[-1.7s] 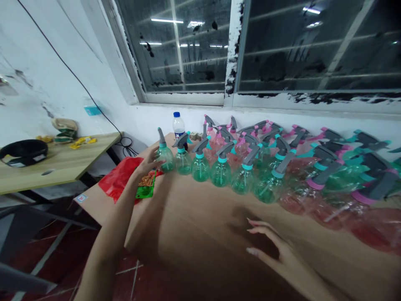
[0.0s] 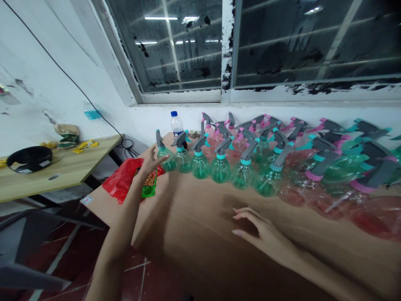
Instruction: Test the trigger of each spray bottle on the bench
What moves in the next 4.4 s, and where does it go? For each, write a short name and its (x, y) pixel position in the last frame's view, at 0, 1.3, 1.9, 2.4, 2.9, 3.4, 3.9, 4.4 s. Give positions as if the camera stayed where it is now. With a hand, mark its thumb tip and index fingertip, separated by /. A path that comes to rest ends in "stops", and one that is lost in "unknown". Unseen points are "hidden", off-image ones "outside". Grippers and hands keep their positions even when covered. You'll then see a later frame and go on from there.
green spray bottle with grey trigger head: (183, 157) (213, 207) (296, 241) (330, 252) (321, 244) stops
right hand: (238, 232)/(236, 221) (214, 241)/(230, 184) (305, 230)/(302, 208) (335, 235)/(322, 217) (318, 226)/(311, 209) (322, 228)/(308, 205) (319, 231)/(313, 212) (317, 226)/(306, 206)

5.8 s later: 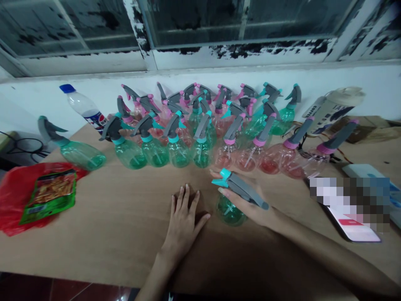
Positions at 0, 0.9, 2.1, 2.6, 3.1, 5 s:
green spray bottle with grey trigger head: (233, 204) (231, 206) (211, 209) (169, 222) (97, 175) (101, 151)
left hand: (206, 213)/(199, 193) (206, 213)/(199, 193) (217, 231)/(201, 195) (182, 235)/(168, 208) (104, 184)/(91, 175) unknown
right hand: (222, 190)/(213, 179) (217, 195)/(214, 188) (194, 198)/(197, 183) (174, 242)/(177, 178) (216, 216)/(216, 201) (228, 225)/(228, 206)

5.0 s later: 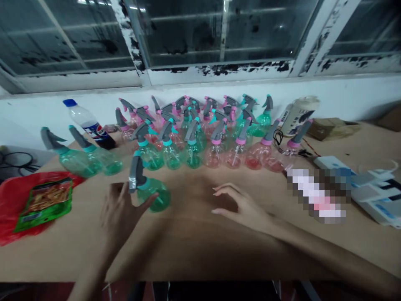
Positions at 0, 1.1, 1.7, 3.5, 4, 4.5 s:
green spray bottle with grey trigger head: hidden (230, 197) (224, 188) stops
right hand: (217, 212)/(216, 197) (223, 190)/(218, 176) (221, 182)/(212, 169) (214, 180)/(216, 180) (216, 178)/(214, 176) (218, 179)/(210, 175)

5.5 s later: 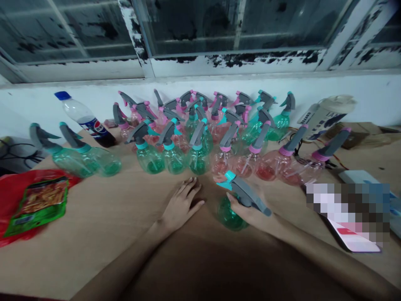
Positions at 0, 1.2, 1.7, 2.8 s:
green spray bottle with grey trigger head: hidden (233, 209) (232, 209) (226, 216)

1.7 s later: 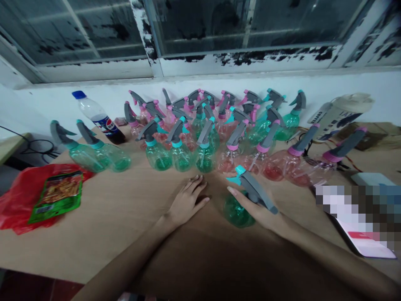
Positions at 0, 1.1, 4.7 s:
green spray bottle with grey trigger head: (241, 204) (234, 206) (131, 156)
green spray bottle with grey trigger head: (157, 152) (157, 152) (191, 217)
right hand: (232, 190)/(231, 183) (232, 193)/(229, 186) (199, 240)/(182, 204)

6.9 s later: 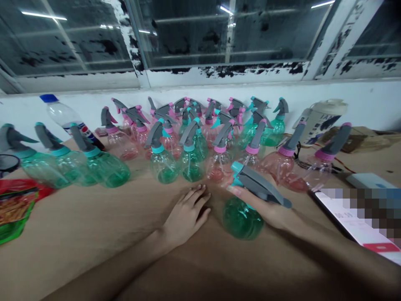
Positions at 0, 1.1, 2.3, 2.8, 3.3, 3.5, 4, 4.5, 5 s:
right hand: (230, 189)/(227, 186) (231, 188)/(224, 182) (230, 190)/(223, 180) (232, 187)/(232, 189) (231, 190)/(237, 195) (230, 192)/(224, 187) (232, 192)/(235, 194) (230, 195)/(219, 171) (231, 193)/(224, 184)

